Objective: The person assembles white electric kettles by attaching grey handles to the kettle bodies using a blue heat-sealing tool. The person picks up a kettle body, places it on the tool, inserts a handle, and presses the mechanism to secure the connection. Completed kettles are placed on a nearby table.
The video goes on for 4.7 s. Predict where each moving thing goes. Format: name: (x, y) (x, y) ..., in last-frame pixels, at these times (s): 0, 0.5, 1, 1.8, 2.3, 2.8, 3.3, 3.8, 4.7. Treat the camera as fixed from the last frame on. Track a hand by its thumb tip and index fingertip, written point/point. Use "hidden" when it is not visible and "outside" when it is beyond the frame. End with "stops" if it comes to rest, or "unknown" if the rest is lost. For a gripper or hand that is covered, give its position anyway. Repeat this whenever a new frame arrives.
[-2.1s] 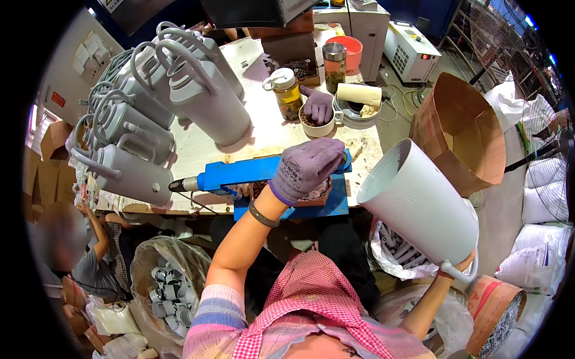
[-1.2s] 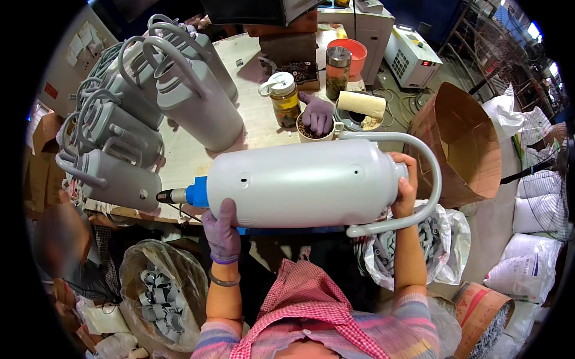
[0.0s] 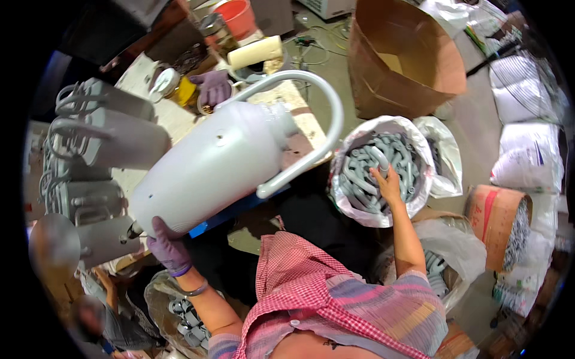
light grey kettle body with loop carry handle: (214, 166) (213, 166) (204, 174) (185, 184) (183, 184) (193, 189) (279, 152) (345, 151) (320, 144)
curved grey side handle: (379, 160) (401, 173) (138, 122) (155, 150) (155, 150) (156, 158) (282, 83) (388, 112) (360, 113)
left hand: (151, 221)/(156, 210) (155, 213)/(157, 201) (166, 203)/(168, 196) (172, 203)/(174, 197) (173, 202)/(175, 195) (178, 206)/(180, 198) (212, 192)/(206, 186) (196, 206)/(196, 204) (234, 138)/(232, 129)
right hand: (369, 172)/(374, 170) (398, 176)/(406, 164) (143, 117)/(182, 125) (150, 153)/(185, 143) (154, 152)/(185, 146) (153, 168)/(177, 152) (264, 91)/(285, 83) (387, 117)/(391, 119) (357, 121)/(364, 116)

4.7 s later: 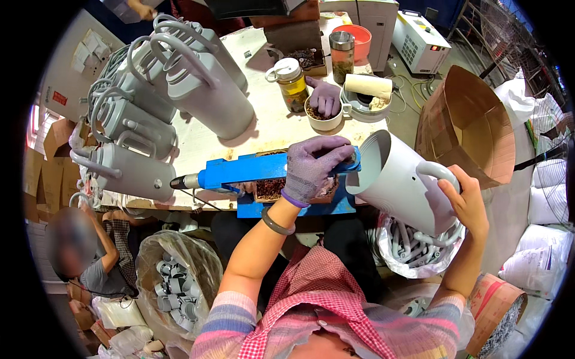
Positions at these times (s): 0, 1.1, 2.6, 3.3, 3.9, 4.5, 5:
light grey kettle body with loop carry handle: (406, 187) (402, 197) (368, 167) (361, 167) (358, 164) (355, 162) (360, 163)
curved grey side handle: (444, 175) (444, 181) (365, 130) (368, 136) (369, 134) (374, 137) (373, 136)
left hand: (348, 151)/(347, 143) (321, 164)/(323, 150) (323, 154)/(330, 162) (326, 156)/(333, 164) (329, 157)/(337, 162) (335, 157)/(341, 160) (338, 154)/(344, 162)
right hand: (441, 180)/(444, 178) (442, 188)/(447, 189) (357, 124)/(386, 135) (359, 133)/(389, 139) (360, 132)/(386, 134) (366, 134)/(394, 136) (365, 135)/(393, 134)

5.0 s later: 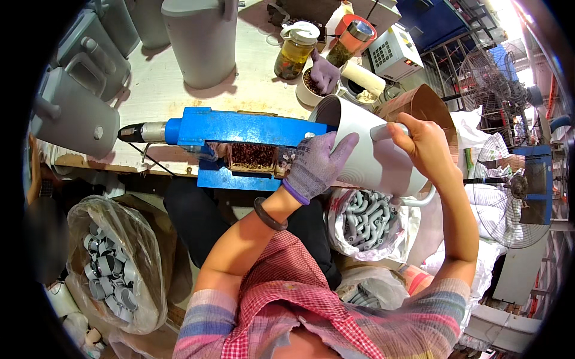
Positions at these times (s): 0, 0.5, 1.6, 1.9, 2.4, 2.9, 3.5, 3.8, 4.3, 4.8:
light grey kettle body with loop carry handle: (372, 151) (374, 146) (316, 258) (295, 240) (288, 245) (237, 271) (152, 299) (132, 290) (140, 270) (164, 271)
curved grey side handle: (391, 131) (389, 118) (340, 222) (323, 193) (309, 184) (209, 210) (88, 270) (134, 299) (196, 314) (119, 245)
round grey kettle base cap: hidden hidden (335, 347) (331, 340) (407, 285) (364, 327) (237, 276) (191, 237) (187, 190) (210, 226)
left hand: (356, 137)/(349, 145) (352, 141)/(346, 139) (287, 226)/(282, 216) (263, 219)/(264, 209) (226, 230)/(228, 217) (137, 260)/(141, 248) (106, 316)/(88, 315) (115, 336)/(98, 334) (120, 314)/(109, 309) (132, 297)/(126, 291)
right hand: (389, 128)/(405, 134) (386, 119)/(397, 126) (346, 319)/(348, 327) (326, 331)/(325, 342) (373, 293)/(390, 273) (330, 319)/(343, 277) (273, 247)/(221, 185) (218, 219)/(196, 205) (200, 197)/(190, 190) (216, 257)/(212, 224)

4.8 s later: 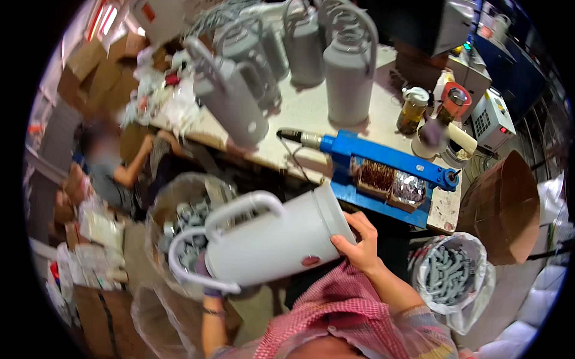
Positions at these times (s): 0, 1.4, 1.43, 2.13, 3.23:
light grey kettle body with loop carry handle: (270, 242) (214, 263) (206, 256) (222, 141) (209, 104)
curved grey side handle: (243, 205) (265, 297) (256, 282) (260, 117) (236, 79)
round grey kettle base cap: (334, 218) (291, 244) (284, 239) (247, 179) (233, 135)
light grey kettle body with loop carry handle: (349, 83) (349, 83) (349, 83) (349, 83) (356, 63)
left hand: (212, 255)/(209, 248) (135, 260)/(126, 236) (136, 254)/(128, 229) (201, 93)/(199, 84) (177, 63)/(174, 64)
right hand: (331, 238)/(339, 213) (259, 203)/(269, 203) (260, 198)/(265, 195) (335, 25)/(354, 6) (426, 7)/(423, 28)

